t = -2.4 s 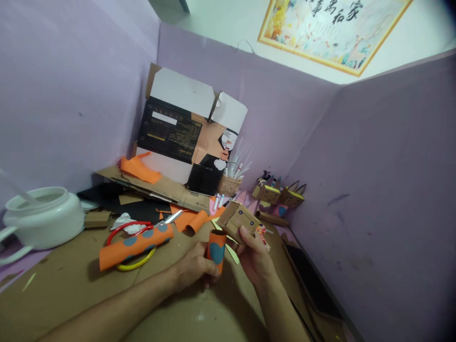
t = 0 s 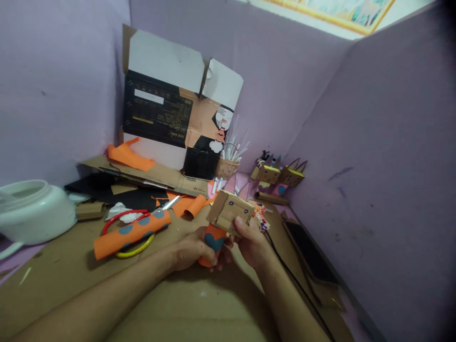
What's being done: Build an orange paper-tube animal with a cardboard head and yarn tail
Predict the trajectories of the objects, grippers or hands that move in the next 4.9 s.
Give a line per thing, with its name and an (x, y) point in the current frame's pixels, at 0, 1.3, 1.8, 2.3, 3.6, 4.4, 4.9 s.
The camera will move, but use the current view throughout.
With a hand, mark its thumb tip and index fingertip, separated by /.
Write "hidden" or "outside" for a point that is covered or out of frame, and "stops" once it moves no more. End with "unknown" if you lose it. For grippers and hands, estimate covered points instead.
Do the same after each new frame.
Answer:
cardboard animal head with ears: (231, 212) (238, 208) (240, 207) (236, 208) (225, 219) (209, 202) (205, 203)
short orange tube with blue heart: (212, 245) hidden (219, 233) (216, 233) (213, 243) (217, 230) (219, 235)
right hand: (235, 219)/(222, 218) (240, 211)/(229, 207) (240, 210)/(241, 202) (233, 214)/(237, 199) (220, 231)/(226, 212) (208, 240)/(210, 229) (209, 240)/(210, 229)

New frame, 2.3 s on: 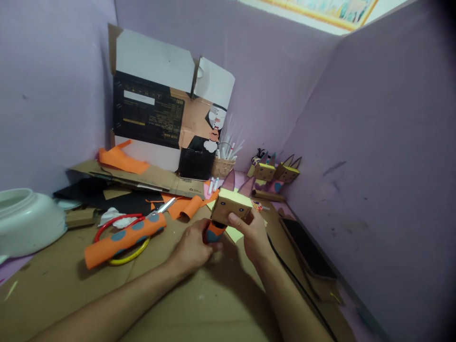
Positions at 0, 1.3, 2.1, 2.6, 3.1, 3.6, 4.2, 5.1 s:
cardboard animal head with ears: (232, 208) (221, 219) (205, 203) (201, 204) (207, 212) (211, 215) (207, 212) (197, 213)
short orange tube with blue heart: (213, 234) (209, 244) (213, 232) (216, 236) (218, 239) (217, 240) (219, 237) (224, 233)
left hand: (218, 244)/(217, 227) (207, 249)/(212, 209) (203, 209)/(200, 194) (202, 209)/(199, 194) (210, 219)/(203, 197) (218, 229)/(212, 199) (212, 222)/(207, 199) (189, 201)/(179, 183)
right hand: (228, 215)/(232, 199) (215, 232)/(221, 213) (204, 242)/(206, 230) (204, 242)/(206, 231) (202, 250)/(208, 242) (205, 250)/(207, 238) (204, 247)/(206, 231) (213, 246)/(211, 237)

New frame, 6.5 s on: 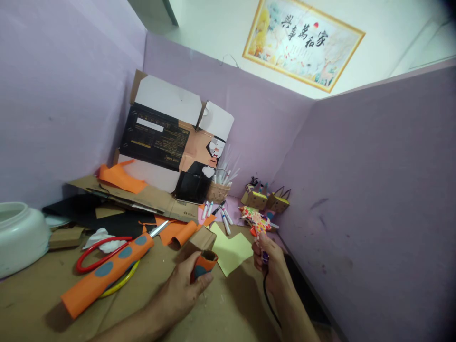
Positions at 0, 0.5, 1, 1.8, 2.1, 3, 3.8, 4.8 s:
short orange tube with blue heart: (204, 267) (205, 277) (200, 296) (200, 296) (200, 296) (200, 296) (207, 271) (215, 284)
colorful patterned hot glue gun: (257, 223) (240, 243) (224, 247) (219, 252) (221, 253) (238, 244) (239, 241) (238, 244)
left hand: (211, 272)/(213, 258) (204, 287)/(207, 271) (199, 256)/(205, 251) (200, 255)/(195, 267) (207, 258)/(198, 263) (193, 295)/(182, 309) (209, 283)/(212, 261) (226, 301)/(226, 279)
right hand: (257, 233)/(257, 245) (247, 250)/(240, 262) (230, 260)/(228, 274) (225, 265)/(223, 284) (230, 268)/(222, 286) (245, 255)/(239, 270) (228, 262)/(229, 258) (217, 277)/(223, 257)

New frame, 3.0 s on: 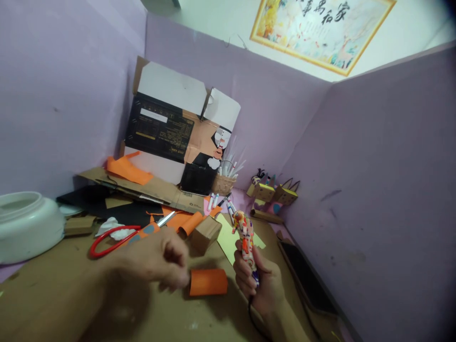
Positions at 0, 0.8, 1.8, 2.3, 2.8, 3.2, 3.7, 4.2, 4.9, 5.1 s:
short orange tube with blue heart: (208, 282) (213, 259) (221, 272) (209, 255) (197, 242) stops
colorful patterned hot glue gun: (244, 234) (246, 231) (246, 234) (255, 230) (239, 247) (233, 253) (233, 254) (234, 253) (238, 250) (239, 248)
left hand: (199, 282)/(189, 293) (215, 271)/(218, 250) (232, 288)/(232, 267) (217, 262)/(219, 250) (205, 245)/(210, 235) (203, 243)/(209, 234) (200, 242)/(208, 234) (198, 243)/(208, 235) stops
right hand: (252, 245)/(245, 259) (234, 251)/(235, 247) (223, 265)/(229, 247) (246, 246)/(240, 244) (235, 267)/(229, 255) (231, 273)/(224, 260) (232, 274)/(229, 264) (233, 270)/(229, 265) (234, 267)/(230, 266) (235, 264)/(231, 265)

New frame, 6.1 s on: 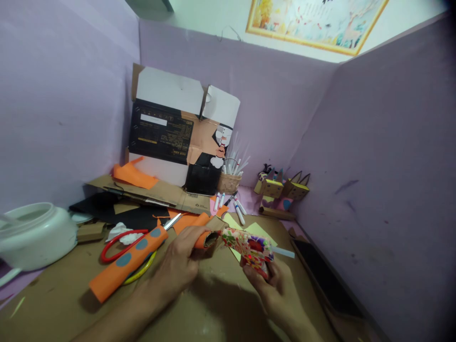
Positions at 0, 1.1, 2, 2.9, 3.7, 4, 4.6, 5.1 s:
colorful patterned hot glue gun: (249, 247) (243, 256) (247, 254) (242, 257) (247, 252) (248, 251) (248, 253) (243, 257)
left hand: (202, 245)/(214, 235) (205, 246)/(215, 237) (192, 239)/(205, 226) (196, 240)/(207, 227) (194, 242)/(208, 228) (192, 245)/(208, 229) (195, 241)/(207, 228) (197, 241)/(208, 229)
right hand: (244, 264)/(242, 264) (241, 273)/(238, 268) (244, 273)/(236, 264) (241, 274)/(236, 266) (244, 268)/(240, 267) (245, 267)/(240, 266) (243, 268)/(239, 267) (241, 272)/(239, 268)

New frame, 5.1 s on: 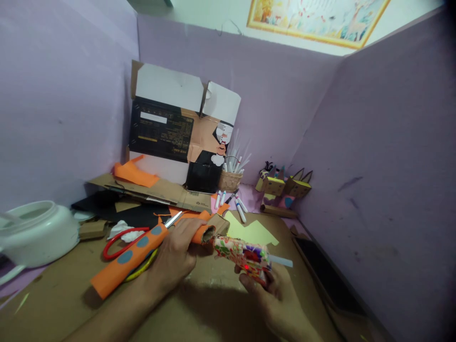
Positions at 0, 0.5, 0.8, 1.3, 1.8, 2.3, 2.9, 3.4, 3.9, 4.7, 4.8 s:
cardboard animal head with ears: (218, 227) (218, 227) (218, 227) (218, 227) (218, 227) (218, 227) (208, 235) (213, 225) (225, 225) (239, 221) (234, 223)
short orange tube with blue heart: (203, 235) (204, 235) (203, 233) (192, 226) (192, 228) (186, 223) (189, 226) (185, 226) (194, 233) (220, 262) (220, 263)
colorful patterned hot glue gun: (243, 255) (241, 257) (249, 251) (264, 225) (258, 220) (260, 223) stops
left hand: (197, 239)/(208, 226) (195, 240)/(208, 227) (199, 237)/(208, 227) (203, 225)/(199, 221) (203, 228)/(202, 220) (198, 220)/(194, 215) (201, 225)/(198, 219) (198, 224)/(194, 219) (207, 229)/(204, 227) (233, 265)/(226, 265) (233, 264)/(224, 265)
right hand: (241, 270)/(240, 265) (239, 274)/(238, 269) (244, 273)/(239, 264) (259, 233)/(261, 235) (255, 221)/(258, 227) (235, 237)/(234, 220) (223, 251)/(218, 228) (224, 227)/(229, 220) (235, 229)/(230, 219) (250, 225)/(243, 215) (244, 228)/(241, 216)

